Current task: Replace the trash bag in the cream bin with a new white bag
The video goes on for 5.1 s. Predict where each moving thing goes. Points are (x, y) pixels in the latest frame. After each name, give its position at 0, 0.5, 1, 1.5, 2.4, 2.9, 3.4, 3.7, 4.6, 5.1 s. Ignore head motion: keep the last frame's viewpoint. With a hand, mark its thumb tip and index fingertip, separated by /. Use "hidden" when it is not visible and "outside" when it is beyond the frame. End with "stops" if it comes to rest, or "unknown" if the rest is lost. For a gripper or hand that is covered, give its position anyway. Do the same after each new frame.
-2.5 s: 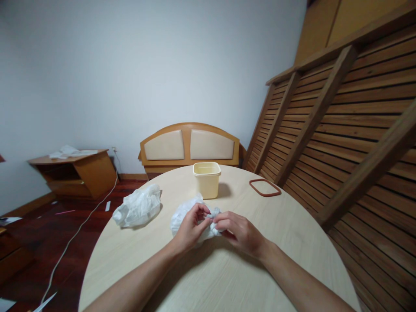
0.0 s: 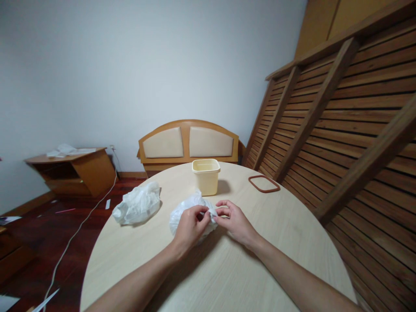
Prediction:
knotted white plastic bag: (192, 217) (193, 216) (193, 216) (194, 217) (199, 219) (200, 220) (200, 220) (200, 220) (201, 220) (203, 222)
left hand: (210, 213)/(212, 215) (210, 215)/(213, 217) (208, 217)/(214, 216) (209, 213)/(210, 213) (215, 224)/(221, 221) (215, 222)/(218, 222) (214, 221)/(216, 222) (213, 217)/(215, 219) (217, 223)/(219, 220) (211, 212)/(211, 217)
right hand: (210, 218)/(216, 207) (212, 221)/(213, 207) (214, 216)/(216, 201) (216, 213)/(217, 205) (219, 222)/(220, 223) (222, 223)/(218, 225) (220, 228)/(216, 221) (215, 223)/(216, 215) stops

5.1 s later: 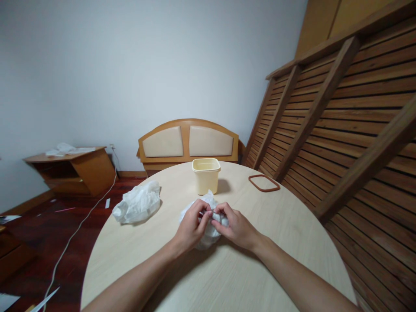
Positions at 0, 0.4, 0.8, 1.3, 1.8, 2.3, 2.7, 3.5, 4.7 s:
knotted white plastic bag: (203, 221) (208, 221) (214, 220) (224, 220) (268, 207) (280, 201) (277, 195) stops
loose white plastic bag: (138, 203) (138, 203) (138, 203) (138, 203) (138, 203) (138, 203) (138, 203) (138, 201) (171, 195)
left hand: (211, 211)/(211, 215) (198, 201)/(199, 199) (200, 202)/(206, 201) (206, 208)/(208, 202) (212, 229)/(211, 215) (212, 230)/(211, 215) (214, 225)/(214, 210) (175, 189)/(175, 184) (187, 207)/(196, 192)
right hand: (214, 222)/(215, 214) (215, 217)/(214, 212) (207, 246)/(201, 213) (219, 225)/(219, 209) (255, 201)/(260, 198) (261, 192)/(270, 184) (221, 206)/(221, 197) (220, 198)/(218, 193) (217, 172)/(213, 165)

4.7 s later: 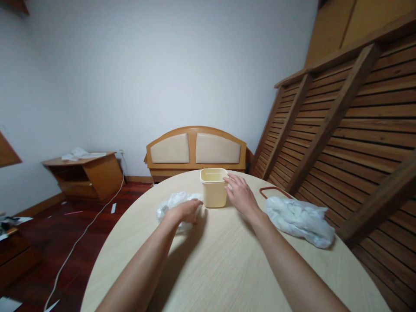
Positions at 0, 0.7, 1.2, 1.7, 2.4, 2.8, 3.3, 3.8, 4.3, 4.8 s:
loose white plastic bag: (178, 211) (178, 213) (180, 215) (181, 213) (190, 239) (208, 258) (231, 254) (246, 246) (239, 245) (242, 243)
cream plastic bin: (214, 188) (217, 194) (224, 198) (224, 198) (224, 189) stops
left hand: (194, 224)/(205, 207) (191, 230)/(192, 222) (194, 228)/(193, 220) (191, 213)/(195, 212) (213, 196)/(208, 192) (218, 193)/(211, 190) (226, 204)/(217, 181) (213, 195)/(213, 183) (201, 190)/(199, 174) (253, 253)/(255, 241)
right hand: (228, 186)/(223, 179) (227, 191)/(224, 189) (239, 193)/(237, 193) (236, 195)/(235, 195) (209, 203)/(210, 196) (214, 199)/(212, 195) (237, 179)/(235, 179) (234, 180)/(234, 178) (233, 184)/(231, 182) (239, 180)/(238, 179)

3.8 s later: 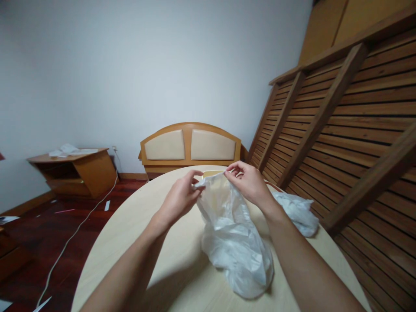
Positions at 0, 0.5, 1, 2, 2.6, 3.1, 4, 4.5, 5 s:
loose white plastic bag: (233, 234) (227, 234) (230, 232) (236, 227) (241, 228) (230, 238) (222, 244) (218, 244) (224, 240)
left hand: (204, 188)/(205, 177) (193, 183)/(191, 168) (240, 241)/(243, 230) (182, 205)/(190, 207) (212, 196)/(209, 186) (217, 187)/(214, 188) (207, 177)/(201, 174) (205, 176)/(202, 175) (207, 191)/(208, 182)
right hand: (225, 173)/(225, 172) (224, 177)/(223, 175) (230, 173)/(229, 173) (252, 171)/(249, 169) (255, 170)/(253, 169) (231, 180)/(225, 172) (230, 182)/(229, 174) (228, 184)/(223, 184) (232, 172)/(227, 175)

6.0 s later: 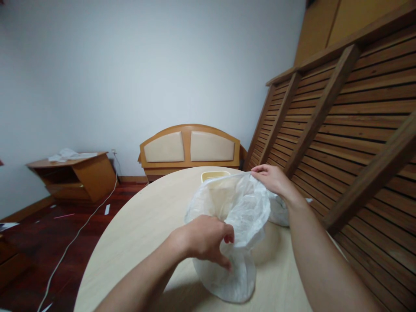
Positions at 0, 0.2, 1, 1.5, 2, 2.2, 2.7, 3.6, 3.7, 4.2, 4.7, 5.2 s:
loose white plastic bag: (229, 232) (230, 232) (220, 236) (213, 231) (225, 234) (230, 234) (233, 230) (225, 241) (223, 233) (205, 211) (212, 200) (213, 208)
left hand: (227, 267)/(233, 247) (217, 231)/(222, 232) (204, 180)/(200, 182) (198, 174)/(190, 176) (207, 180)/(198, 172) (212, 188)/(204, 178) (206, 184)/(194, 182) (210, 180)/(205, 173) (205, 177)/(200, 168) (177, 163)/(172, 156) (157, 164)/(151, 159) (179, 165)/(174, 156)
right hand: (249, 174)/(251, 173) (250, 173)/(251, 171) (221, 193)/(217, 174) (224, 185)/(220, 174) (229, 169)/(228, 171) (232, 168)/(229, 169) (233, 172)/(229, 169) (208, 219)/(196, 207) (212, 203)/(204, 197) unknown

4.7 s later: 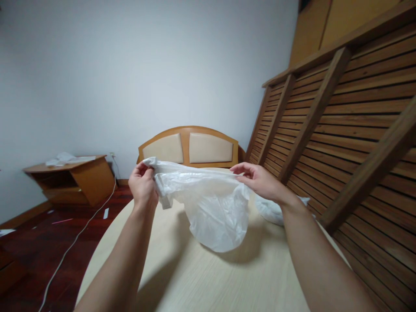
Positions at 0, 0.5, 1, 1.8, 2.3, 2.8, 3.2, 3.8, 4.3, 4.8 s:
loose white plastic bag: (209, 201) (210, 208) (212, 222) (231, 227) (211, 188) (202, 173) (197, 172) (199, 180) (201, 182) (200, 184)
left hand: (155, 166)/(149, 162) (176, 167)/(171, 158) (189, 176)/(187, 168) (208, 198)/(213, 182) (190, 170)/(180, 172) (172, 163)/(165, 167) (174, 166)/(166, 169) (191, 177)/(186, 164) (194, 185)/(193, 166) (191, 188)/(199, 171)
right hand: (233, 178)/(230, 173) (216, 194)/(214, 175) (205, 215)/(197, 183) (215, 196)/(212, 184) (223, 193)/(232, 181) (246, 162)/(234, 160) (217, 182)/(212, 165) (223, 185)/(217, 184) (219, 188)/(223, 182) (225, 181)/(219, 180)

